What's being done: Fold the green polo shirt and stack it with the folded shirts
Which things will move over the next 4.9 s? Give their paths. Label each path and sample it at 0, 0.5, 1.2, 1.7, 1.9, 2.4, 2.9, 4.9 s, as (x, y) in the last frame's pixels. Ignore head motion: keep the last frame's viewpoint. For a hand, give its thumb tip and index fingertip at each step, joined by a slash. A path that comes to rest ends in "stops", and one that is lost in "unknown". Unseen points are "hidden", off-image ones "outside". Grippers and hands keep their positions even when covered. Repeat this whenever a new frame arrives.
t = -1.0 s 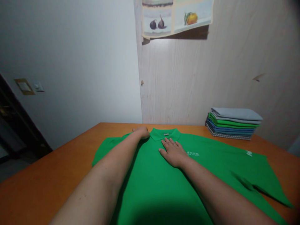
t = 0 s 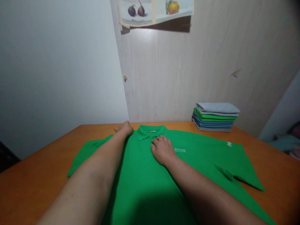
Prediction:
left hand: (134, 130)/(131, 129) (121, 133)/(117, 136) (114, 136)/(112, 133) (124, 137)/(121, 137) (125, 146)/(122, 145) (122, 147)/(121, 144) (128, 132)/(127, 130) unknown
right hand: (152, 145)/(152, 142) (152, 145)/(152, 143) (152, 145)/(152, 143) (152, 145)/(152, 143) (152, 145)/(152, 143) (152, 145)/(152, 143) (152, 145)/(152, 143) (162, 141)/(168, 136)

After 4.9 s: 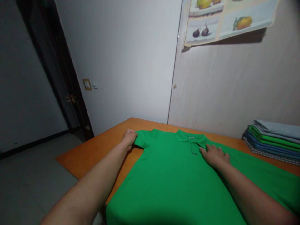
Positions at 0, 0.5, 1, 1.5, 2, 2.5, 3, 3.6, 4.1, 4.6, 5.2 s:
green polo shirt: hidden (178, 176) (174, 178) (172, 168) (174, 169) (175, 171) (175, 172) (173, 176) (171, 177) (168, 178) (171, 181)
right hand: (201, 147)/(206, 145) (200, 135)/(202, 138) (175, 132)/(172, 130) (169, 133)/(169, 133) (170, 128)/(171, 129) (175, 129)/(175, 129) (163, 130)/(164, 130) (151, 139)/(157, 134) (154, 130)/(154, 133) (169, 131)/(166, 137) (181, 142)/(182, 141)

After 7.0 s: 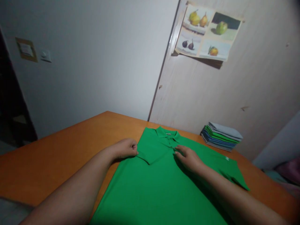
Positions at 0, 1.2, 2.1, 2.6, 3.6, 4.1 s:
green polo shirt: (158, 181) (168, 179) (165, 176) (166, 173) (164, 178) (169, 186)
left hand: (136, 154)/(133, 154) (147, 151)/(141, 152) (146, 152)/(141, 152) (146, 152)/(141, 152) (148, 155)/(142, 153) (160, 169)/(154, 155)
right hand: (176, 153)/(173, 150) (222, 149)/(227, 151) (192, 152)/(193, 147) (186, 143)/(190, 142) (181, 157)/(183, 149) (194, 178)/(191, 164)

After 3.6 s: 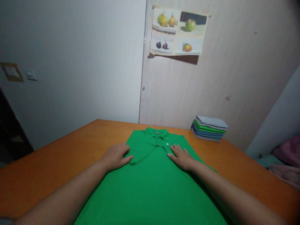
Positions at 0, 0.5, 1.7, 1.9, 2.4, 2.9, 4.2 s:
green polo shirt: (152, 178) (155, 185) (158, 182) (160, 184) (165, 193) (167, 197) outside
left hand: (133, 157)/(127, 157) (143, 170)/(140, 156) (161, 156)/(156, 145) (159, 159)/(153, 147) (138, 198)/(137, 179) outside unknown
right hand: (168, 155)/(171, 147) (177, 174)/(178, 160) (183, 177)/(185, 163) (183, 176)/(185, 163) (206, 193)/(197, 179) outside unknown

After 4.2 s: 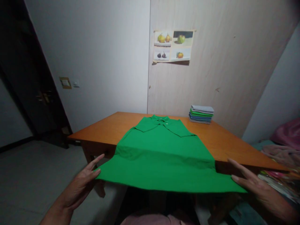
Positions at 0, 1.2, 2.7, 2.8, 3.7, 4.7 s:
green polo shirt: (162, 151) (162, 130) (163, 132) (163, 132) (162, 133) (162, 127)
left hand: (103, 170)/(106, 158) (133, 116)/(133, 110) (151, 116)/(150, 113) (154, 116)/(154, 115) (159, 121)/(155, 118) (143, 129)/(140, 125)

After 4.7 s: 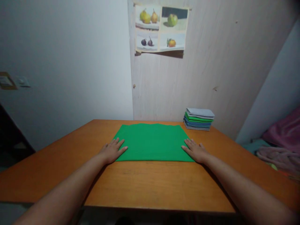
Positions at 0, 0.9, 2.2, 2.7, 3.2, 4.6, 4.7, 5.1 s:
green polo shirt: (154, 141) (154, 142) (170, 128) (162, 137) (156, 138) (155, 159) (155, 159) (152, 159)
left hand: (127, 148)/(124, 141) (144, 154)/(141, 144) unknown
right hand: (182, 148)/(184, 142) (200, 160)/(195, 153) (151, 163)/(157, 146) (207, 141)/(199, 139) (192, 110)/(187, 108) (219, 185)/(208, 175) (220, 182)/(210, 176) (187, 160)/(184, 149)

